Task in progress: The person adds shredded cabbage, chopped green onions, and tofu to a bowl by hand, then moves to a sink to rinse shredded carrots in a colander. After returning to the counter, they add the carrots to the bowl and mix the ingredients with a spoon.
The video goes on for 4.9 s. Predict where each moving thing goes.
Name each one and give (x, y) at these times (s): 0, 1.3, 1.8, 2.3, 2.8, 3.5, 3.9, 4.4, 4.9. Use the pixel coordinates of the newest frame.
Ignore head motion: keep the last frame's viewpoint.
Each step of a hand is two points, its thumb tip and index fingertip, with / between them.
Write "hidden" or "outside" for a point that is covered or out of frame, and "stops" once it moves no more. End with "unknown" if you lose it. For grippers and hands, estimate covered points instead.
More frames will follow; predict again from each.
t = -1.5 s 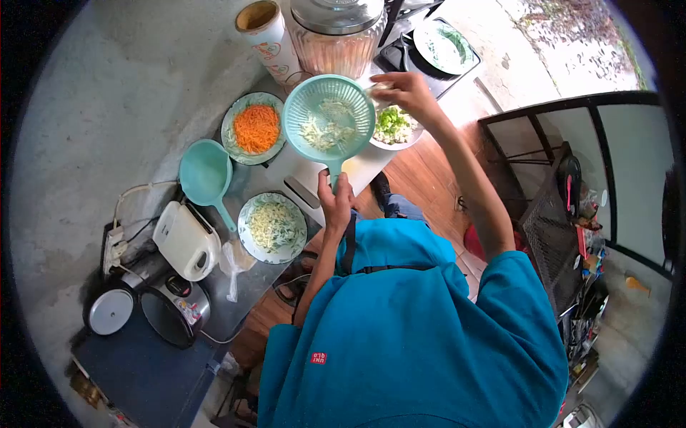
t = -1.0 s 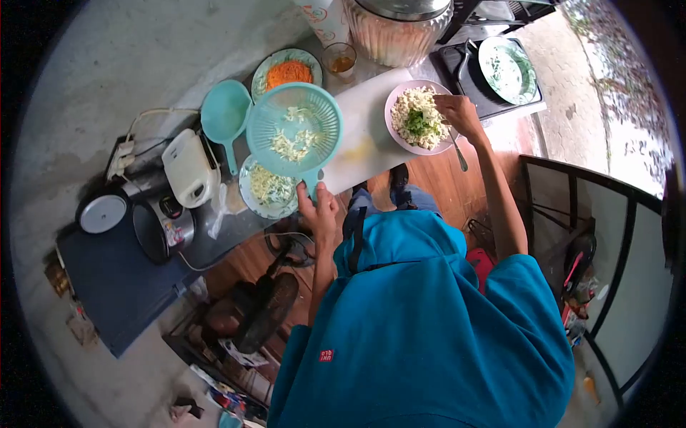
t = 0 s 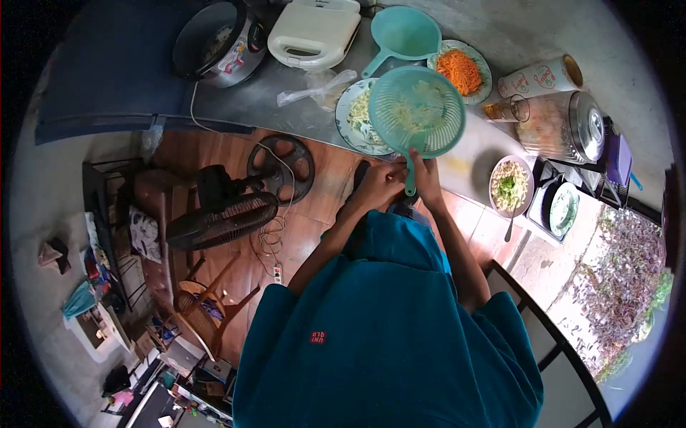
teal plastic colander: (416, 112) (408, 105) (377, 117) (368, 128) (383, 130) (428, 107) (471, 171) (409, 391) (363, 427)
left hand: (407, 177)/(406, 170) (321, 89)/(332, 72) (340, 97)/(344, 80) (355, 121)/(338, 100) (315, 116)/(313, 94) (348, 103)/(350, 89) (429, 183)/(430, 194) (392, 378)/(390, 375) (353, 422)/(353, 419)
right hand: (415, 148)/(406, 151) (408, 137)/(407, 147) (405, 146)/(414, 139) (401, 157)/(413, 138) (415, 157)/(416, 157) (403, 151)/(403, 163) (418, 219)/(413, 220) (378, 387)/(371, 385) (303, 396)/(305, 392)

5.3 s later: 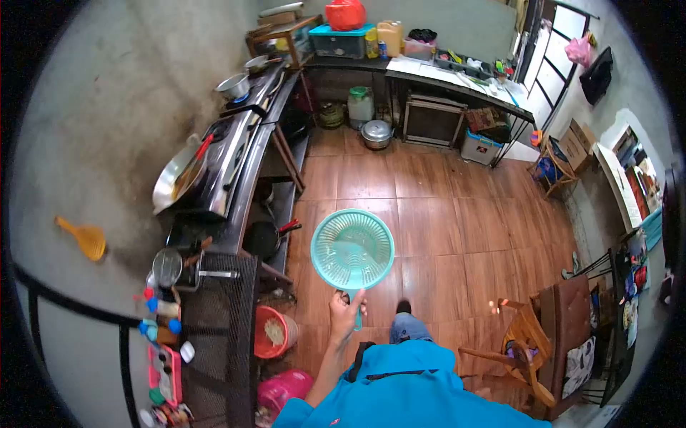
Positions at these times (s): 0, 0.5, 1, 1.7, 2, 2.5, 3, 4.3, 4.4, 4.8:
teal plastic colander: (353, 249) (319, 146) (299, 90) (285, 79) (283, 76) (282, 79) (322, 74) (532, 99) (540, 103) (550, 98)
metal saucepan with wooden handle: (257, 64) (257, 64) (257, 64) (256, 60) (256, 60) (265, 48) (329, 33) (561, 106) (567, 110) (570, 97)
left hand: (363, 291)/(358, 288) (330, 162)/(325, 164) (308, 97)/(303, 100) (297, 76)/(293, 81) (294, 74)/(291, 78) (289, 80)/(285, 84) (322, 79)/(320, 81) (525, 100)/(523, 100) (534, 104)/(533, 104) (550, 101)/(548, 102)
right hand: (466, 349)/(472, 351) (439, 199)/(442, 197) (337, 99)/(337, 103) (267, 64)/(271, 66) (266, 65)/(270, 65) (280, 54)/(284, 55) (343, 45)/(347, 49) (554, 116)/(553, 119) (561, 121)/(560, 123) (572, 110)/(572, 113)

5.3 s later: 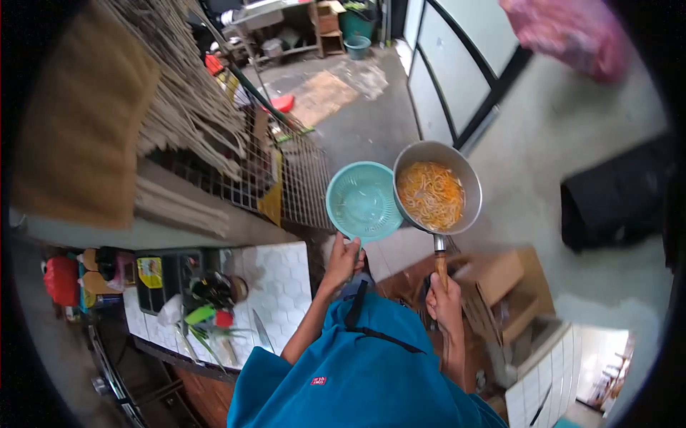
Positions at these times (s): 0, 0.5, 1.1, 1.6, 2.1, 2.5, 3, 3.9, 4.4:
teal plastic colander: (364, 201) (330, 74) (299, 18) outside outside stops
metal saucepan with wooden handle: (436, 188) (377, 41) outside outside outside outside outside outside outside
left hand: (359, 240)/(357, 232) (333, 95)/(332, 96) (305, 26)/(304, 29) (276, 3)/(277, 5) outside outside/(256, 1) stops
right hand: (434, 275)/(433, 289) (399, 78)/(404, 90) (341, 5)/(345, 10) outside outside outside stops

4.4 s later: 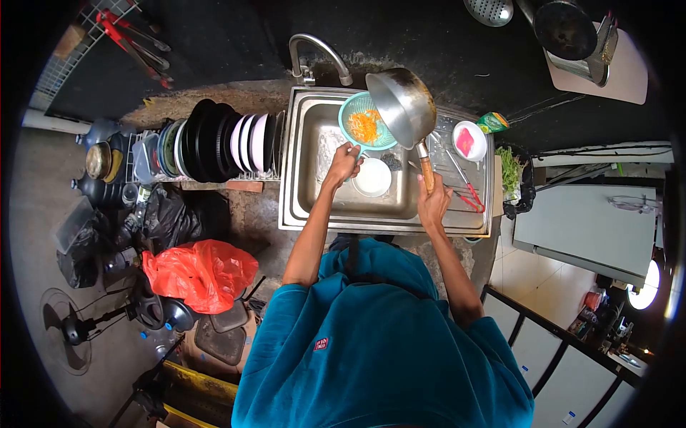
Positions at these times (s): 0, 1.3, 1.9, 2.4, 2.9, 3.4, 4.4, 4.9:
teal plastic colander: (368, 121) (346, 116) (350, 126) (333, 116) (346, 99) (346, 102) (354, 114) (340, 109)
metal saucepan with wooden handle: (402, 107) (505, 190) (494, 189) (442, 173) (386, 174) (343, 152) (322, 146) (322, 146)
left hand: (360, 146)/(360, 152) (336, 148)/(339, 157) (342, 157)/(344, 167) (326, 146)/(328, 156) (336, 128)/(338, 137) (335, 132)/(338, 142) (343, 154)/(349, 159) (290, 80)/(278, 82)
right hand: (420, 177)/(429, 177) (477, 236)/(467, 239) (468, 233)/(457, 240) (438, 237)/(436, 249) (403, 231)/(405, 241) (356, 187)/(361, 199) (349, 147)/(343, 156) (346, 143)/(341, 152)

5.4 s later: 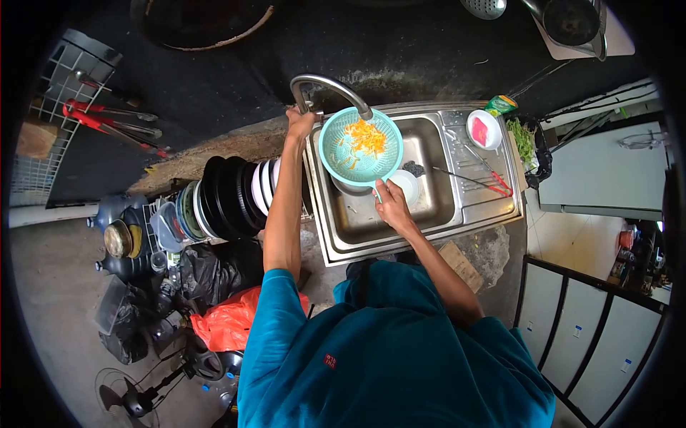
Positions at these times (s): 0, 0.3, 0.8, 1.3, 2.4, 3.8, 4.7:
teal plastic colander: (360, 147) (356, 147) (373, 144) (385, 143) (366, 154) (380, 152) (388, 160)
left hand: (320, 114)/(310, 112) (307, 122)/(308, 118) (299, 118)/(294, 107) (302, 124)/(296, 110) (314, 123)/(306, 101) (324, 125)/(310, 107) (324, 122)/(311, 109)
right hand: (378, 180)/(374, 196) (377, 182)/(373, 196) (386, 178)/(382, 187) (394, 180)/(385, 188) (388, 188)/(386, 204) (402, 189)/(398, 208) (406, 199)/(403, 219)

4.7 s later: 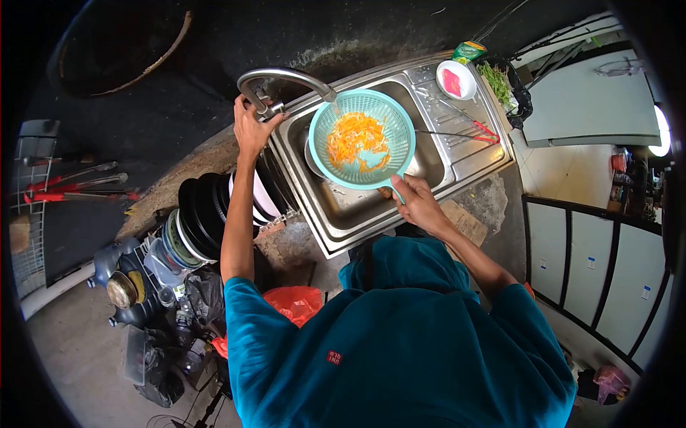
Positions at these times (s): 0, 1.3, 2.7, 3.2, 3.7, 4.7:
teal plastic colander: (361, 138) (377, 146) (368, 155) (377, 154) (378, 168) (371, 166)
left hand: (284, 114)/(267, 104) (334, 184)/(327, 173) (338, 182)/(306, 163) (335, 184)/(315, 168) (340, 179)/(327, 163) (350, 180)/(335, 161)
right hand: (392, 176)/(393, 198) (397, 185)/(393, 200) (390, 182)/(393, 204) (398, 179)/(397, 193) (406, 186)/(408, 199) (395, 196)/(395, 213)

